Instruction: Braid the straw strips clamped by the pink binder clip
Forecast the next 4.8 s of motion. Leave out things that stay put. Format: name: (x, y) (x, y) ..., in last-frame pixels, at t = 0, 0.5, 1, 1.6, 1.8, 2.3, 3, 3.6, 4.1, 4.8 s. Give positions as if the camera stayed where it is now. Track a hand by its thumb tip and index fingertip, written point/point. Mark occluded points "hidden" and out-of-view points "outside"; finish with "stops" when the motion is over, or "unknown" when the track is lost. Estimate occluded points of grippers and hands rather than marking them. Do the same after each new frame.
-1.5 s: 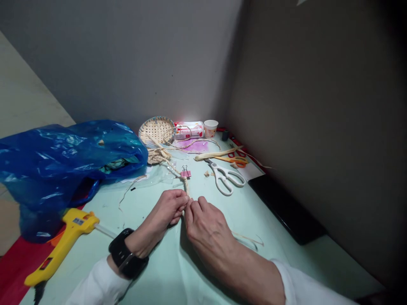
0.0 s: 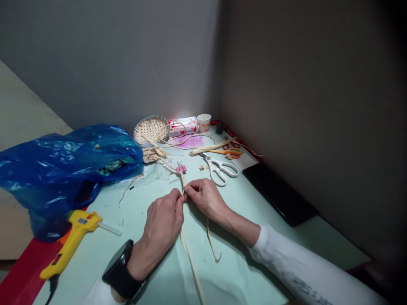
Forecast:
braided straw strips: (184, 195) (187, 190) stops
left hand: (182, 198)/(183, 205) (185, 187)/(183, 190) (192, 193)/(190, 196) (192, 192)/(191, 196) (189, 191)/(188, 192) (187, 210)/(185, 210) (169, 225)/(166, 224) (189, 188)/(182, 187) (189, 189)/(184, 184) unknown

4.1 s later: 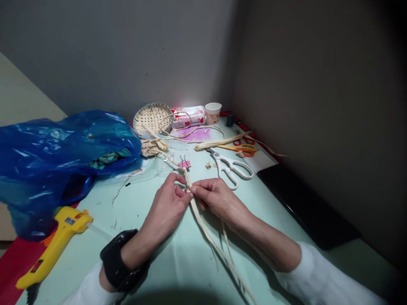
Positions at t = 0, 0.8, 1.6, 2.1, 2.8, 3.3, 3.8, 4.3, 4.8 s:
right hand: (191, 188)/(194, 202) (192, 191)/(191, 200) (195, 194)/(194, 188) (203, 195)/(203, 201) (190, 208)/(189, 208) (189, 194)/(197, 206) (188, 195)/(186, 206) (191, 191)/(193, 203) (196, 193)/(192, 187)

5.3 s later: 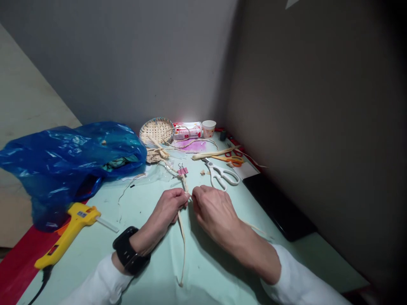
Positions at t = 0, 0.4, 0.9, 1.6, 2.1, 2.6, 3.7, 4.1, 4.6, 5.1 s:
thin straw strip: (249, 158) (249, 158) (249, 158) (249, 158) (249, 158) (249, 158) hidden hidden hidden (234, 137)
left hand: (192, 194)/(184, 204) (189, 197)/(179, 204) (186, 203)/(183, 206) (185, 211)/(187, 215) (191, 195)/(190, 202) (192, 192)/(185, 200) (191, 192)/(182, 205) stops
right hand: (198, 201)/(196, 204) (190, 222)/(183, 221) (186, 194)/(186, 202) (188, 197)/(186, 209) (189, 195)/(193, 206) (192, 197)/(189, 201) (227, 156)/(224, 157) (230, 150)/(233, 145) (230, 154)/(233, 147) (237, 139)/(240, 133)

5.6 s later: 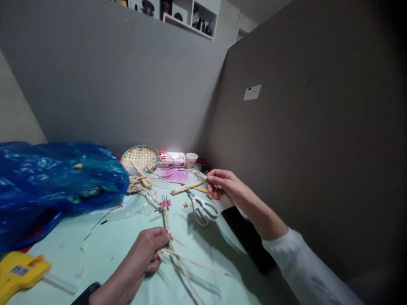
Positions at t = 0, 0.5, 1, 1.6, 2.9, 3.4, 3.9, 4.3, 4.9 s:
thin straw strip: (202, 175) (190, 222) (184, 232) (179, 236) (180, 243) hidden hidden hidden hidden
right hand: (205, 177)/(207, 183) (185, 223)/(188, 224) (182, 227)/(178, 233) (180, 230)/(176, 232) (181, 240)/(174, 243) (178, 251)/(175, 251) (173, 261)/(168, 258) (179, 235)/(174, 238) (169, 236)/(168, 247)

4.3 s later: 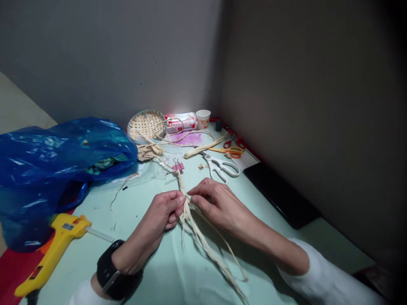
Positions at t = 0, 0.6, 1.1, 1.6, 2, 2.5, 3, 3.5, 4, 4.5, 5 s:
braided straw strips: (186, 200) (186, 202) (186, 199) (186, 202) (186, 201) (190, 200) (189, 203) (188, 201) (185, 202) (184, 207) (182, 207)
left hand: (189, 196)/(182, 207) (189, 196)/(185, 206) (190, 198)/(179, 212) (190, 214)/(189, 229) (197, 225)/(199, 234) (195, 204)/(191, 211) (193, 200)/(187, 203) (194, 199)/(184, 206) (190, 201)/(182, 209) (190, 205)/(186, 213) (189, 208)/(185, 213)
right hand: (194, 197)/(190, 200) (184, 199)/(185, 207) (194, 207)/(194, 216) (189, 203)/(194, 217) (187, 200)/(181, 208) (190, 201)/(191, 214) (196, 201)/(189, 197) (195, 203)/(197, 208) (190, 209)/(189, 214) (192, 228)/(194, 229) (185, 205)/(186, 215)

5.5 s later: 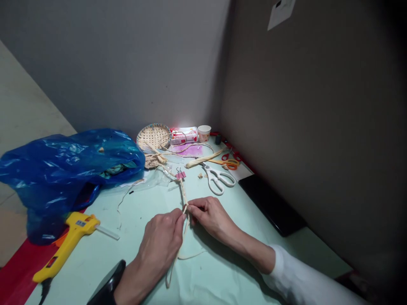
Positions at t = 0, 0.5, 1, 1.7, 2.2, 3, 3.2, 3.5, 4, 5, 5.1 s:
left hand: (186, 216)/(183, 230) (202, 228)/(197, 243) (194, 210)/(191, 212) (191, 207)/(185, 218) (187, 211)/(182, 218) (186, 214)/(185, 220) (185, 216)/(182, 226) (184, 216)/(185, 231) (198, 239)/(205, 238) (187, 219)/(191, 222) (186, 218)/(190, 223)
right hand: (188, 206)/(194, 223) (188, 206)/(184, 212) (190, 212)/(190, 223) (191, 212)/(191, 216) (188, 216)/(188, 227) (183, 209)/(191, 223) (180, 209)/(196, 220) (183, 211)/(195, 225) (183, 211)/(185, 223) (189, 213)/(193, 228) (190, 213)/(192, 228)

